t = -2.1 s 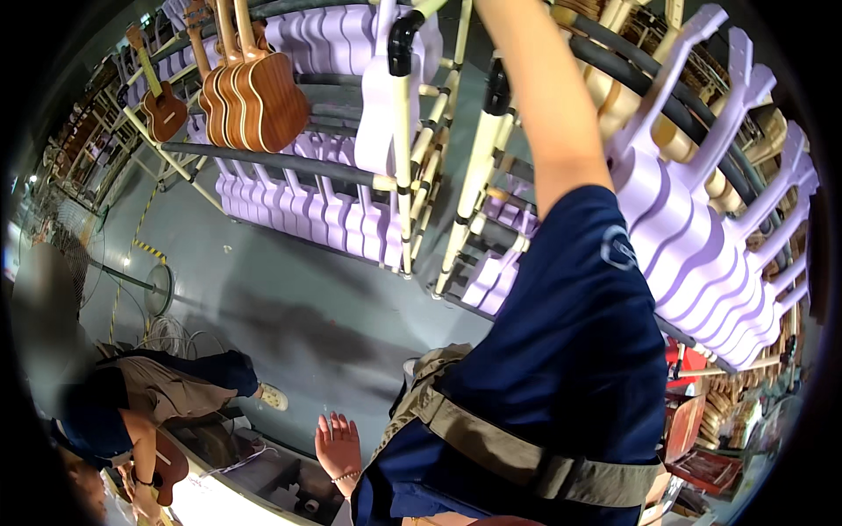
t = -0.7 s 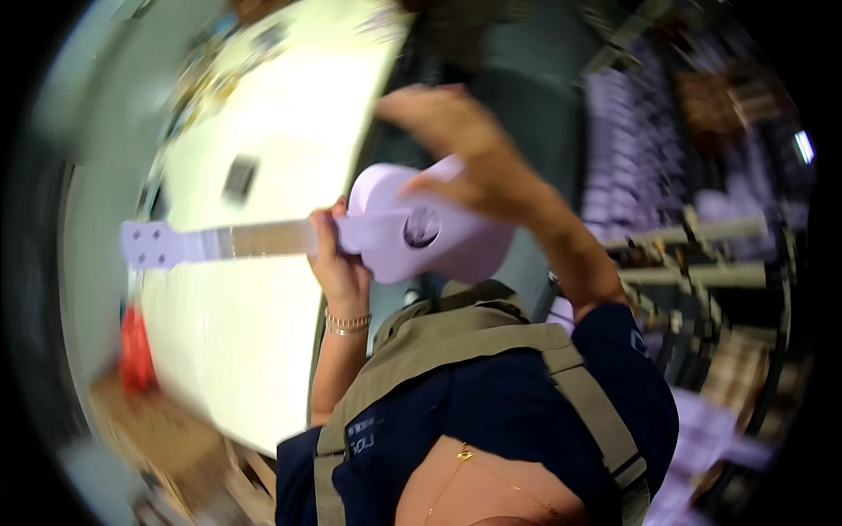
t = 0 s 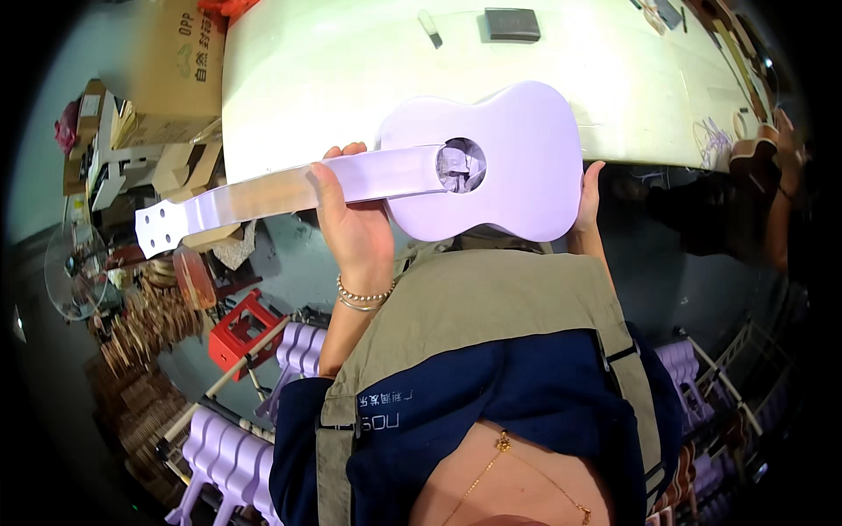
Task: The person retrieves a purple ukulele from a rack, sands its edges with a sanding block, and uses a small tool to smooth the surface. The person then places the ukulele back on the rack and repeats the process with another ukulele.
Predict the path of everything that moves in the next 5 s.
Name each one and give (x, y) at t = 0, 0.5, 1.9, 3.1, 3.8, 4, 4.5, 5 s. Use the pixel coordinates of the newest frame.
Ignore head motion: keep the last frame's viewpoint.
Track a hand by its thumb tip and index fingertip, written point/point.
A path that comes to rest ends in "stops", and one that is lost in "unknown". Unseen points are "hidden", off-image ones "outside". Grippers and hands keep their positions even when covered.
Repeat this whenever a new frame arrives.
purple ukulele: (454, 167) (390, 163) (369, 152) (375, 142) (382, 134) (383, 133) (390, 133) (386, 144)
left hand: (310, 169)/(334, 149) (261, 184)/(283, 166) (232, 190)/(255, 161) (234, 167)/(256, 141) (237, 151)/(256, 129) (237, 149)/(257, 127) (256, 140)/(276, 121) (280, 151)/(308, 139)
right hand: (600, 162)/(551, 145) (581, 134)/(525, 116) (524, 185)/(540, 109) (544, 168)/(541, 121) (564, 222)/(573, 119) (556, 223)/(564, 125) (516, 202)/(553, 124) (565, 150)/(558, 144)

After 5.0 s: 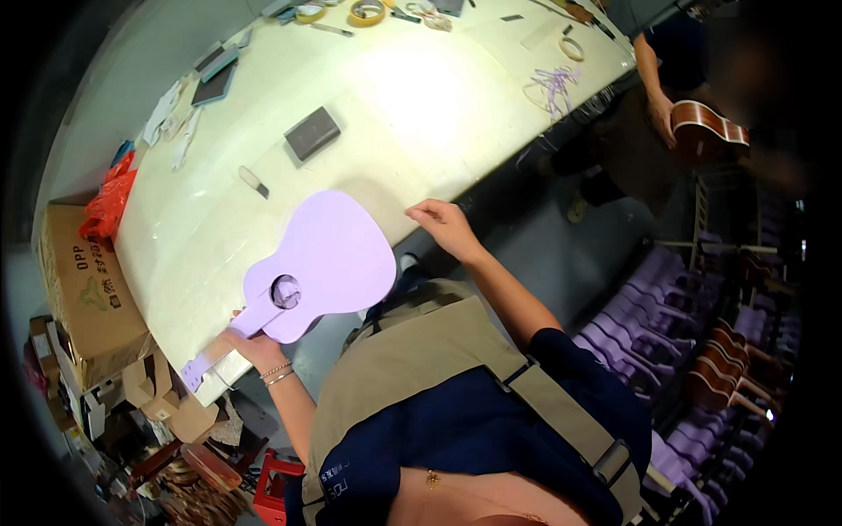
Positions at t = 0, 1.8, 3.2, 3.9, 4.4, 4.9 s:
purple ukulele: (292, 285) (267, 245) stops
small tape roll: (537, 96) (354, 188) (366, 279) (409, 279) (480, 233) (462, 234)
short strip of tape: hidden hidden hidden (361, 290) (336, 297) (363, 243)
left hand: (220, 331)/(234, 312) (282, 192)/(289, 183) (332, 297)/(327, 282) (352, 296)/(345, 297) (331, 297)/(325, 296) (356, 249)/(353, 252)
right hand: (413, 214)/(408, 211) (341, 191)/(338, 183) (349, 301)/(348, 293) (372, 286)/(373, 287) (428, 234)/(427, 235) (435, 224)/(430, 224)

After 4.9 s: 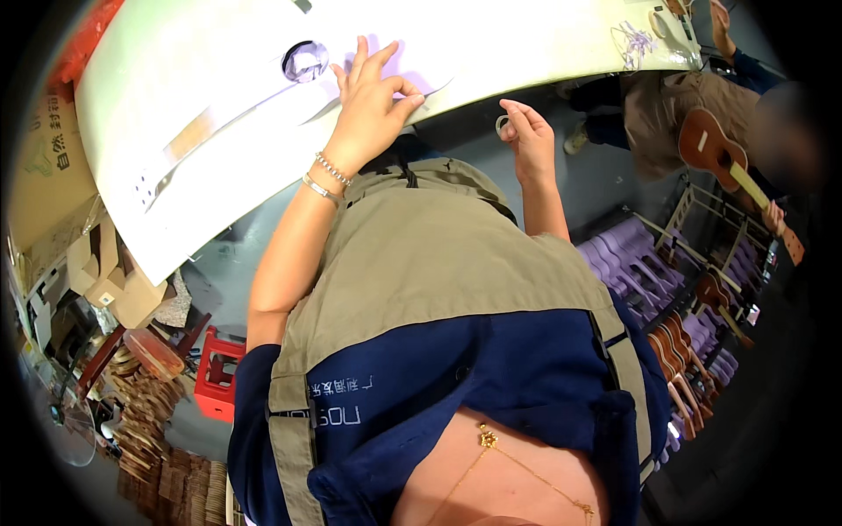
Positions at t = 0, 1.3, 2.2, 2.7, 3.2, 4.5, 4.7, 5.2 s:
purple ukulele: (308, 60) (327, 46) (314, 71) (319, 60) (319, 60) (342, 56) (349, 54) (279, 101)
small tape roll: (505, 126) (481, 42) (454, 51) (483, 53) (483, 19) stops
left hand: (420, 98)/(410, 100) (169, 131)/(176, 127) (190, 162)/(194, 159) (405, 102)/(396, 102) (378, 79)/(317, 46) (145, 139)/(150, 124) (146, 146)/(144, 118) (138, 200)/(108, 194)
right hand: (510, 105)/(500, 103) (509, 36)/(453, 32) (435, 61)/(437, 42) (480, 51)/(488, 34) (472, 14)/outside (515, 47)/(448, 38) (511, 53)/(452, 41) (446, 76)/(451, 17)

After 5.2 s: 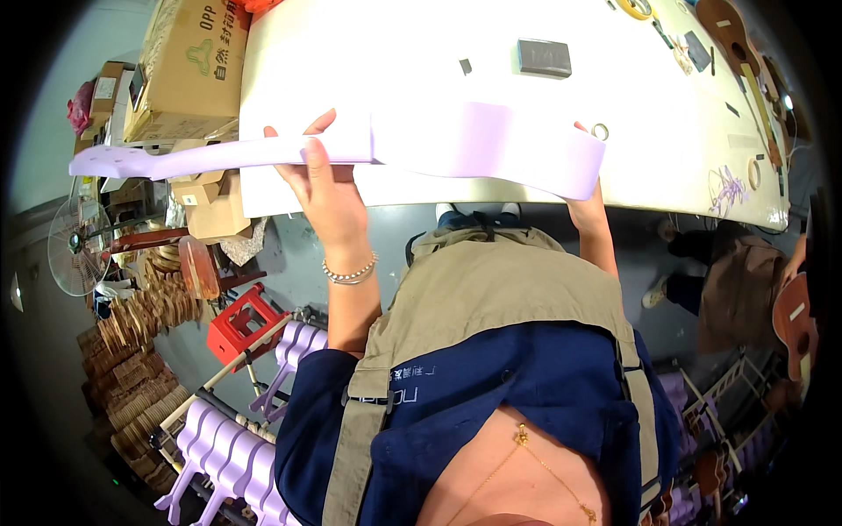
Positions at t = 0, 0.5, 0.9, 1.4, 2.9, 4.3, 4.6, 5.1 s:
purple ukulele: (428, 139) (364, 172) (335, 235) (357, 193) (359, 202) (398, 144) (403, 142) (428, 160)
left hand: (300, 145)/(273, 125) (265, 200)/(273, 189) (285, 248)/(293, 227) (250, 225)/(253, 207) (261, 203)/(236, 196) (270, 158)/(294, 145) (267, 164)/(290, 147) (302, 153)/(318, 126)
right hand: (550, 172)/(572, 124) (497, 195)/(517, 107) (437, 238)/(400, 144) (490, 193)/(502, 88) (480, 186)/(501, 116) (565, 153)/(522, 131) (573, 151)/(525, 135) (566, 172)/(553, 154)

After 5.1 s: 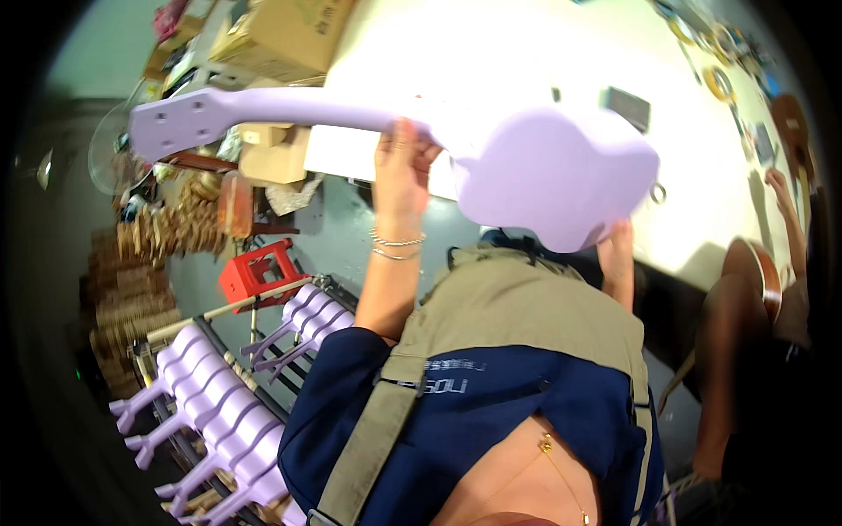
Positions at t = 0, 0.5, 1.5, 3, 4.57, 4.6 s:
purple ukulele: (507, 164) (543, 165) (366, 151) (516, 145) stops
left hand: (395, 120)/(414, 102) (440, 124)/(446, 79) (389, 70)/(380, 54) (296, 92)/(297, 63) (329, 117)/(312, 58) (344, 119)/(323, 53)
right hand: (618, 220)/(610, 200) (638, 238)/(633, 204) (620, 178)/(564, 183) (638, 194)/(601, 183) (654, 226)/(614, 189) (654, 226)/(615, 189)

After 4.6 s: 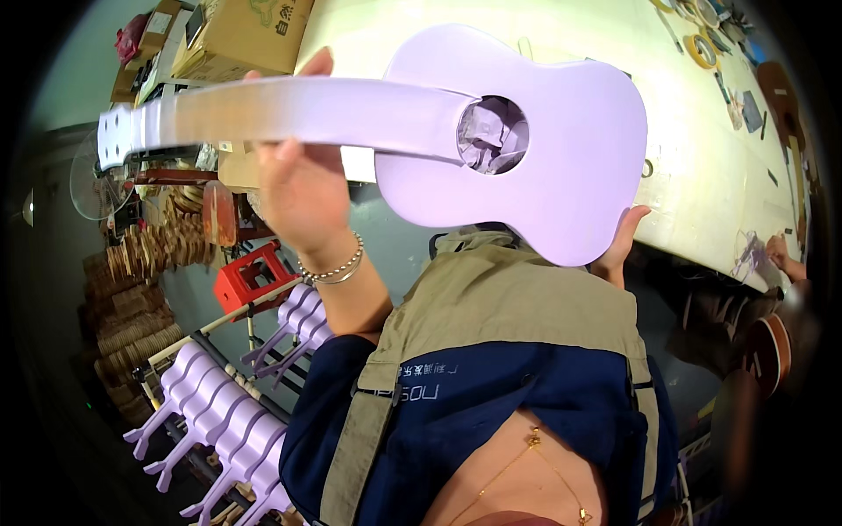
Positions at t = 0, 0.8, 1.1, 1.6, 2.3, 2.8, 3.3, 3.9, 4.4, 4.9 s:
purple ukulele: (484, 135) (510, 119) (513, 125) (509, 119) (476, 140) stops
small tape roll: (647, 168) (647, 168) (647, 168) (647, 168) (647, 168) (627, 151) (535, 178) (549, 182) (620, 98) hidden
short strip of tape: hidden hidden hidden hidden hidden hidden hidden (499, 199) (445, 146) hidden
left hand: (297, 137)/(271, 66) (418, 144)/(341, 23) (431, 130)/(346, 20) (399, 103)/(361, 25) (376, 104)/(395, 96) (398, 116)/(375, 111) (518, 183)/(512, 167) (490, 210)/(481, 212) (445, 154)/(436, 153) (381, 121)/(377, 120)
right hand: (644, 207)/(601, 168) (631, 229)/(611, 177) (627, 230)/(608, 179) (628, 228)/(609, 180) (627, 190)/(631, 183) (616, 157)/(624, 156) (542, 198)/(543, 192) (548, 160)/(547, 158) (617, 96)/(634, 75) (615, 149)/(632, 131)

